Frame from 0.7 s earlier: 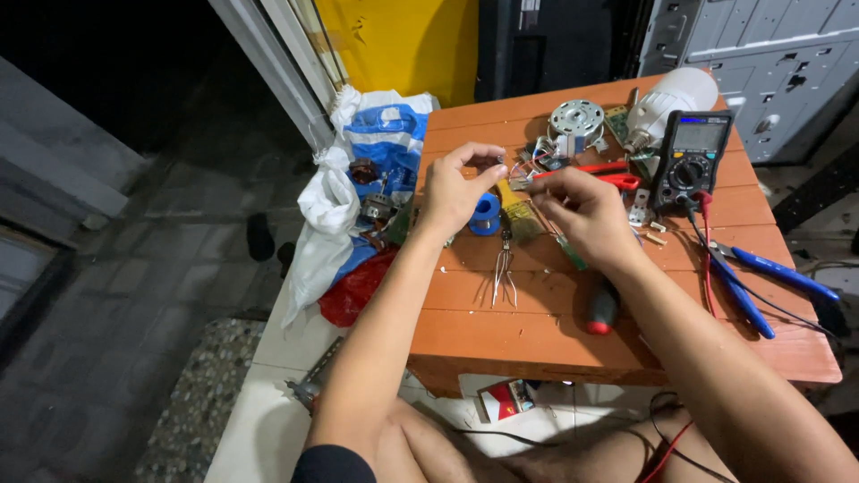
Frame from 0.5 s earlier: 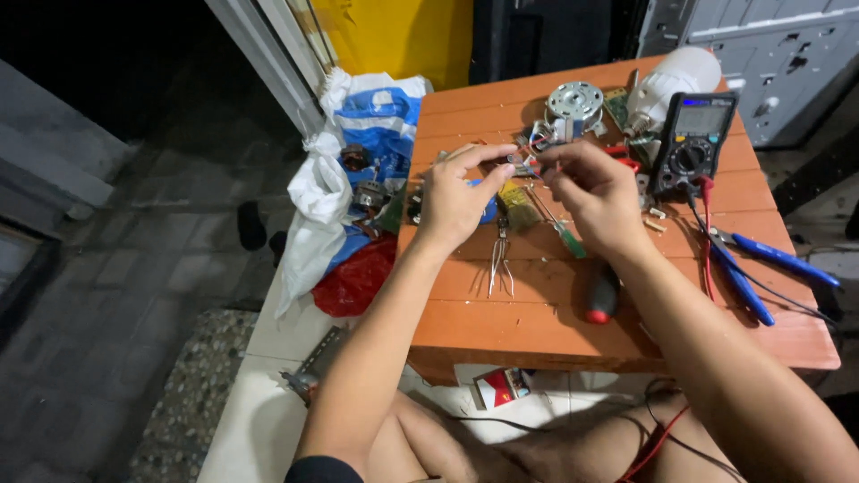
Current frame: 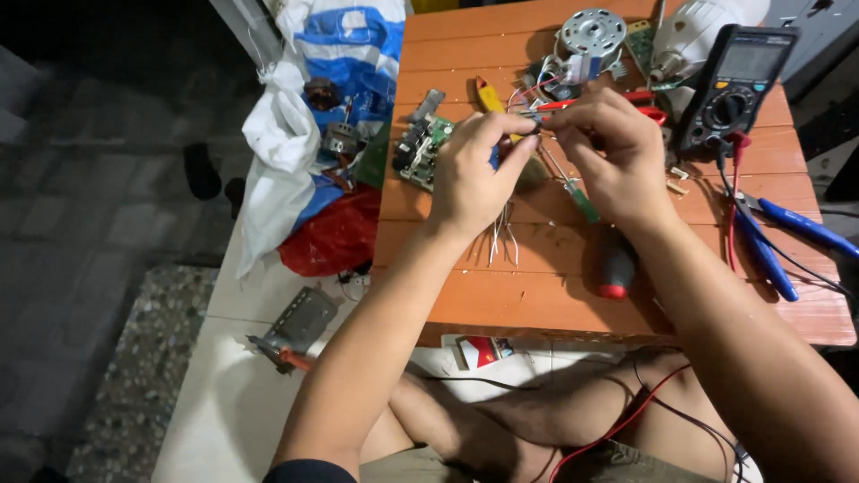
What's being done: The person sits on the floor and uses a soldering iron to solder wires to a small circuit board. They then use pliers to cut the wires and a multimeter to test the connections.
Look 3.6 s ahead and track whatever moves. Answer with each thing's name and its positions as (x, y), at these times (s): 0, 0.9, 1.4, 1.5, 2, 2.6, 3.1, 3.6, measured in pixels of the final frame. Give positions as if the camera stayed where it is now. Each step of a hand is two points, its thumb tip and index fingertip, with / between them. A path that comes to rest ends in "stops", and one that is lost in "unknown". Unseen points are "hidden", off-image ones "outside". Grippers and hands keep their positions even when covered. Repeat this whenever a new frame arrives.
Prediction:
small black electronic component with thin wire leads: (536, 123) (537, 132) (551, 139) (549, 140) (552, 138) (543, 133) (553, 123) (554, 129)
left hand: (533, 136)/(529, 128) (533, 139)/(529, 135) (548, 146)/(549, 140) (546, 146)/(547, 140) (550, 143)/(552, 139) (539, 138)/(542, 131) (541, 128)/(549, 112) (545, 132)/(550, 117)
right hand: (564, 127)/(549, 126) (572, 126)/(563, 130) (557, 132)/(555, 128) (557, 133)/(555, 128) (569, 119)/(562, 118) (546, 137)/(552, 129) (575, 128)/(579, 109) (557, 141)/(565, 121)

